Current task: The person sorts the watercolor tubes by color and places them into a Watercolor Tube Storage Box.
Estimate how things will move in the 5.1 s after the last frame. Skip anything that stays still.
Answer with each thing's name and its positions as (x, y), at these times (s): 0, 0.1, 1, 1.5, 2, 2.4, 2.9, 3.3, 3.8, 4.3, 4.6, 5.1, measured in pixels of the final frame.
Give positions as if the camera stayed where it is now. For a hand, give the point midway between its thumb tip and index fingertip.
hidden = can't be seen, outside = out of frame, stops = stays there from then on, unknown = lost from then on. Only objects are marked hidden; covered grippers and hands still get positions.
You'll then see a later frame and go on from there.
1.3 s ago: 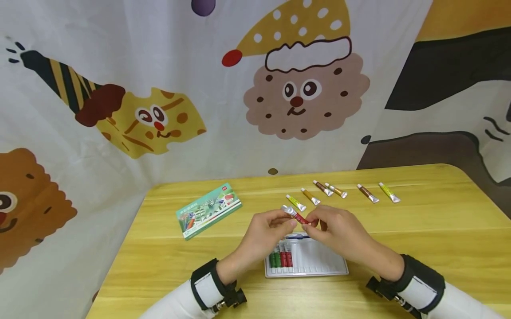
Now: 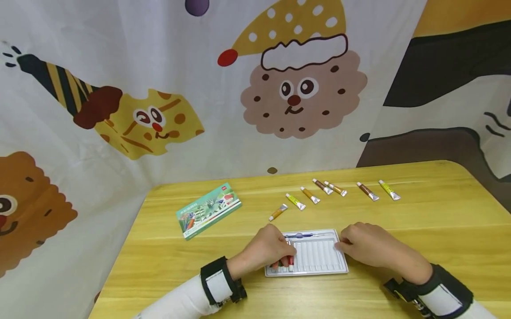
left hand: (295, 258) (294, 260) (294, 255) (290, 262) (290, 260) (291, 261) (294, 263) (293, 261) (292, 250) (279, 216) stops
right hand: (345, 252) (345, 252) (344, 252) (343, 252) (343, 252) (343, 252) (343, 251) (343, 252) (343, 252) (343, 252) (343, 251) (342, 240)

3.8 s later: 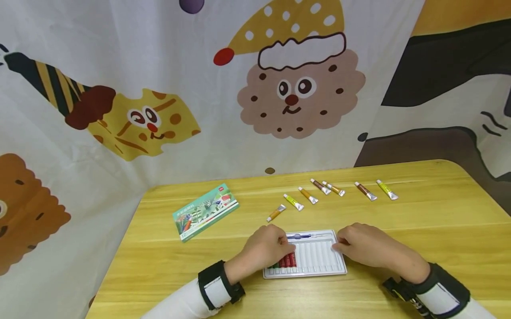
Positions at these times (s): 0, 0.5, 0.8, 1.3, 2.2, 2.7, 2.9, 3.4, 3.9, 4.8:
orange-yellow paint tube: (275, 213) (277, 211) (277, 212) (277, 210) (292, 230) (297, 235) (299, 238) (296, 249) (300, 258) (299, 261)
left hand: (290, 251) (277, 217) (275, 221) (276, 221) (292, 239) (303, 244) (304, 247) (294, 255) (296, 262) (298, 263)
right hand: (341, 253) (342, 253) (341, 252) (341, 241) (301, 224) (304, 231) (304, 232) (337, 237) (342, 251) (341, 252)

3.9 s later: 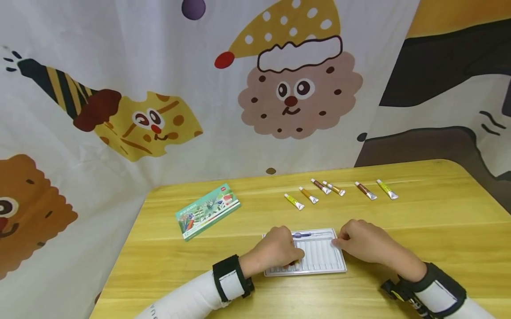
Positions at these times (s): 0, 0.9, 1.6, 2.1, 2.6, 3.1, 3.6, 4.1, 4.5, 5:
left hand: (296, 260) (298, 261) (296, 258) (288, 248) (264, 255) (261, 259) stops
right hand: (341, 249) (341, 250) (340, 250) (340, 250) (340, 250) (341, 247) (336, 185) (336, 189) (340, 188) (335, 190)

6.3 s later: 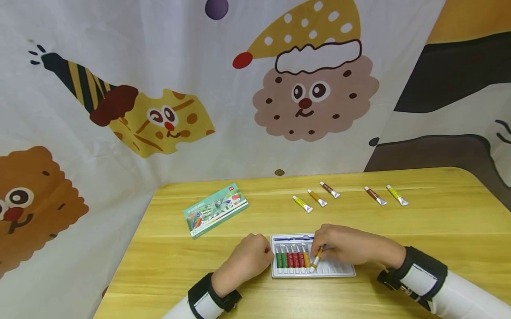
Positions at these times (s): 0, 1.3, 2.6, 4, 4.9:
right hand: (320, 259) (317, 247) (313, 248) (316, 268) (314, 224)

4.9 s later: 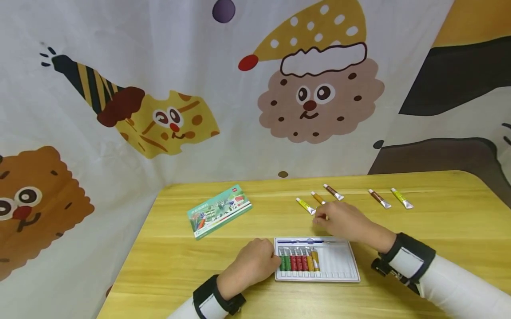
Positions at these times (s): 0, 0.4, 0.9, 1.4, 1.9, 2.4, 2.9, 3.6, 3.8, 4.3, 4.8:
ochre paint tube: (319, 198) (319, 198) (322, 201) (322, 201) (326, 201) (326, 225) (325, 254) (322, 263) stops
right hand: (318, 226) (322, 201) (324, 199) (327, 205) (330, 206) (327, 231) (327, 261) (324, 266) (325, 266) (328, 270) (328, 271)

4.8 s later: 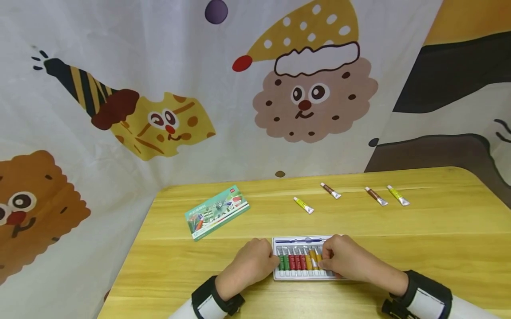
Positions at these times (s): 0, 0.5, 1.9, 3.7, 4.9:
lemon-yellow paint tube: (398, 196) (398, 196) (397, 194) (354, 223) (328, 262)
right hand: (326, 269) (326, 248) (400, 196) (350, 223) (326, 260)

